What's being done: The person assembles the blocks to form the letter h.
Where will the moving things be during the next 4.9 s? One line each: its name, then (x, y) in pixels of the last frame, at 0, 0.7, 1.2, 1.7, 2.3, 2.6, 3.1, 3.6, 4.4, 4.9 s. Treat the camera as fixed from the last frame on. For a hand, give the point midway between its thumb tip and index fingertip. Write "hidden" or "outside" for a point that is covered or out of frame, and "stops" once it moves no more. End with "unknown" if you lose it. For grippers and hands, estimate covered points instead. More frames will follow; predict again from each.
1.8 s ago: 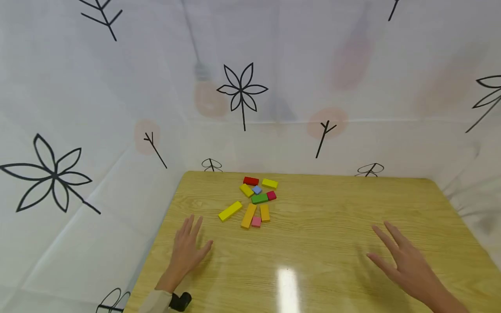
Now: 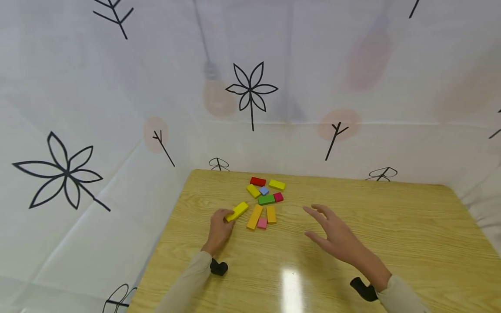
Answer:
long yellow block: (237, 211) (225, 229) (216, 251) (217, 259) stops
left hand: (241, 217) (233, 237) (223, 260) (225, 269) (226, 265) stops
right hand: (311, 221) (290, 217) (272, 218) (263, 219) (260, 222) (258, 222) (257, 222) (259, 224) (260, 221) (253, 221)

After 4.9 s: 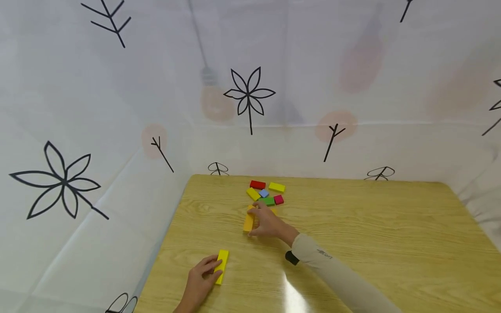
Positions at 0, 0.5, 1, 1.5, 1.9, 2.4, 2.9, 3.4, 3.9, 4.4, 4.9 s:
long orange block: (249, 220) (240, 223) (236, 228) (229, 233) stops
left hand: (229, 267) (228, 267) (228, 267) (227, 267) (228, 267) (228, 267) (231, 260) (233, 254) stops
right hand: (255, 224) (245, 229) (240, 235) (234, 239) (230, 243) (231, 245) (239, 238) (250, 226) (261, 218) (269, 210) (269, 204)

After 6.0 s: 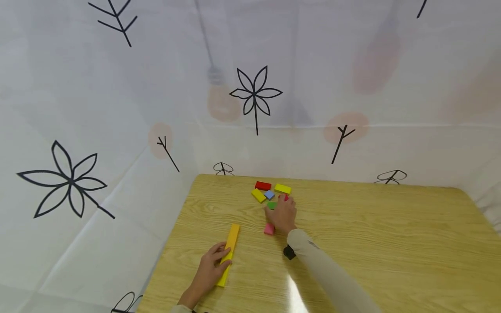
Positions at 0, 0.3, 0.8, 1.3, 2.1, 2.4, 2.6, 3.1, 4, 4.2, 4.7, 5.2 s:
green block: (272, 205) (272, 208) (271, 206) (263, 204) (248, 208) (244, 210) (242, 211) (239, 215) stops
right hand: (279, 204) (279, 207) (277, 206) (268, 205) (252, 209) (249, 211) (247, 212) (244, 217) (241, 221) (242, 221) (248, 214) (260, 198)

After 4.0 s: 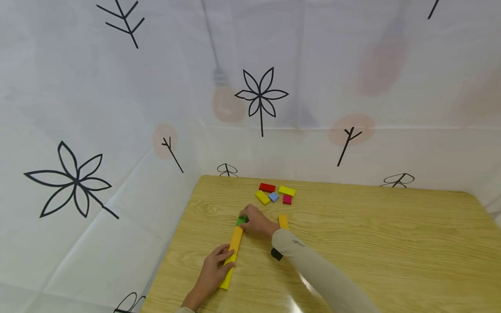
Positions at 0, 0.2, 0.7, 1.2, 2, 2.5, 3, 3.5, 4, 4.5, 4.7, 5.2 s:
red rectangular block: (267, 188) (267, 188) (267, 188) (267, 188) (267, 188) (269, 191) (275, 194) (276, 195) (269, 195) (259, 198) (256, 199) (249, 201)
small blue cube: (273, 197) (273, 197) (273, 197) hidden hidden (273, 203) (272, 207) stops
right hand: (245, 223) (246, 223) (252, 217) (264, 200) (271, 192) (278, 195) (284, 199) (281, 198) (273, 199) (264, 201) (261, 202) (254, 205)

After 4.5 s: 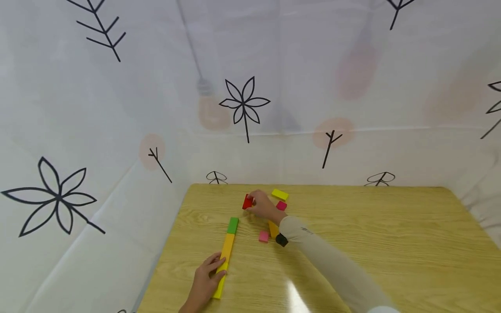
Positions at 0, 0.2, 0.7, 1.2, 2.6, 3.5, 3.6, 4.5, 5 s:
red rectangular block: (247, 203) (245, 204) (238, 207) stops
right hand: (253, 205) (250, 207) (243, 211) (242, 212) (250, 215) (266, 223) (267, 224) (278, 234) (280, 239)

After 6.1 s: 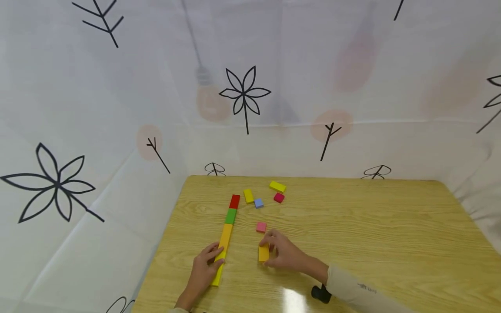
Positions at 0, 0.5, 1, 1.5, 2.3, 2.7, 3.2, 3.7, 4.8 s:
short orange block: (264, 253) (260, 263) (259, 271) (261, 278) stops
right hand: (268, 257) (264, 267) (264, 276) (265, 283) (264, 285) (265, 279) (266, 271) (270, 249) (265, 212)

